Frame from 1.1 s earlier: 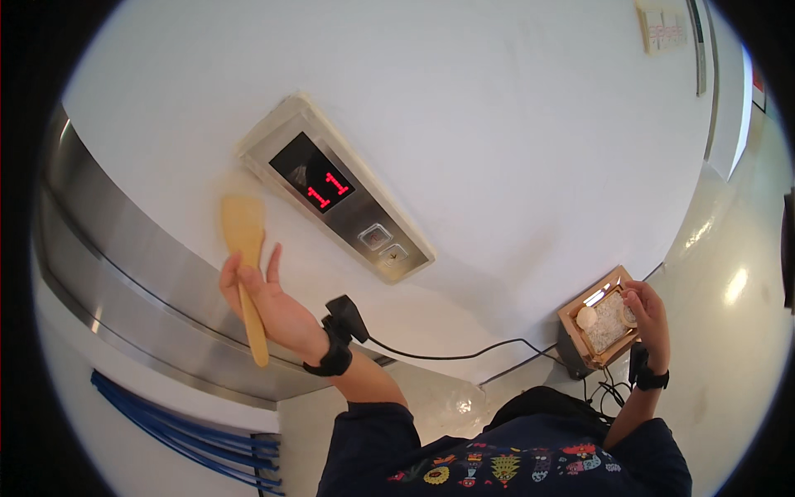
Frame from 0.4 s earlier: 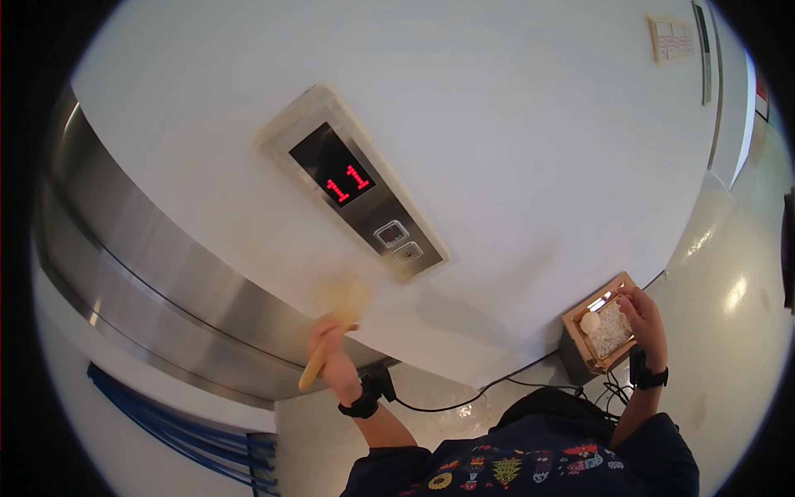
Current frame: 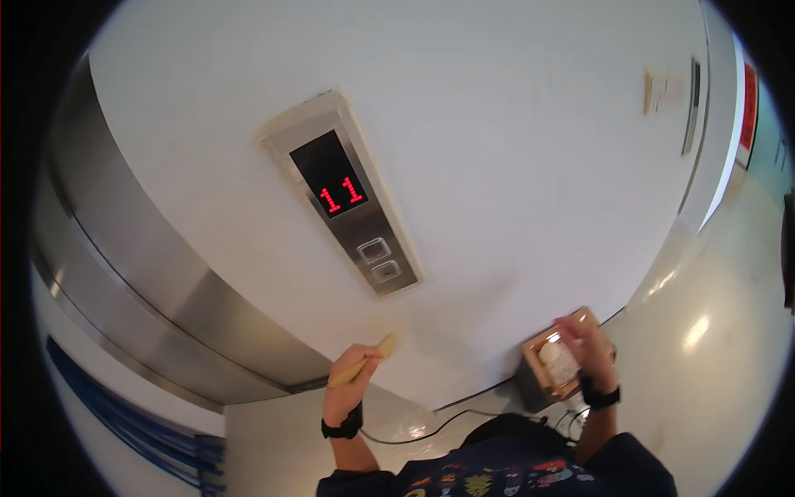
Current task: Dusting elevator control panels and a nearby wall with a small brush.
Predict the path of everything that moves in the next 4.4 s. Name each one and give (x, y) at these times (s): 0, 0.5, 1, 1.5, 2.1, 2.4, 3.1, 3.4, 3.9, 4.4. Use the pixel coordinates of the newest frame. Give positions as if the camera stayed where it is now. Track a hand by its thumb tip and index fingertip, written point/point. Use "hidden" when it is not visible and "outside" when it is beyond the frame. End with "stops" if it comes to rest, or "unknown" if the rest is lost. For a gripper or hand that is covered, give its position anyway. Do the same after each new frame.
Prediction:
small wooden-handled brush: (363, 362) (481, 347) (561, 171) (636, 160) (617, 196) (608, 219) (546, 220) (464, 181) (463, 213) (502, 272)
left hand: (371, 355)/(372, 352) (505, 375)/(481, 331) (403, 389)/(382, 362) (369, 402)/(360, 384) (368, 403)/(358, 387) (370, 403)/(362, 390) (367, 409)/(358, 395) (361, 415)/(351, 401) (352, 424)/(343, 412) (358, 422)/(349, 410)
right hand: (559, 331)/(557, 321) (474, 353)/(461, 328) (574, 178)/(570, 179) (633, 160)/(630, 156) (631, 195)/(628, 189) (610, 220)/(605, 218) (545, 224)/(537, 226) (476, 196)/(466, 217) (483, 201)/(472, 202) (505, 267)/(495, 267)

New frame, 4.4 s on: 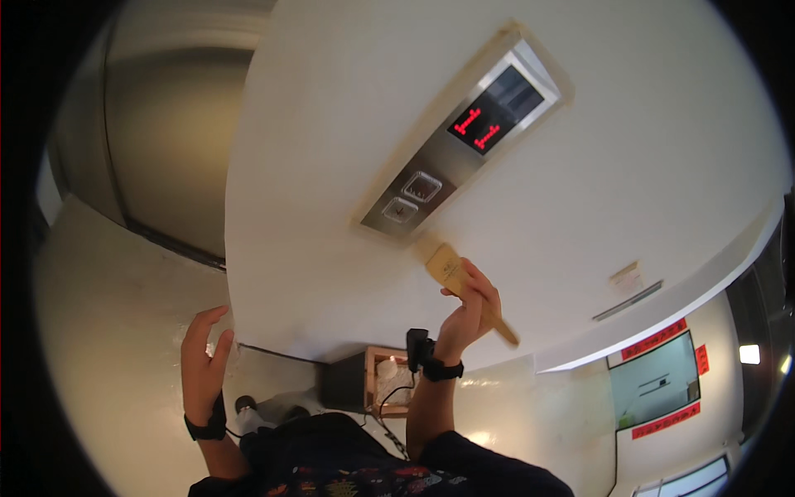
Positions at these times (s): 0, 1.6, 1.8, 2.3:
small wooden-handled brush: (465, 288) (469, 335) (470, 334) (487, 329)
left hand: (228, 331)/(223, 309) outside outside (407, 488)/(400, 489)
right hand: (470, 287)/(464, 281) (479, 330)/(468, 322) (480, 330)/(469, 323) (495, 323)/(487, 314)

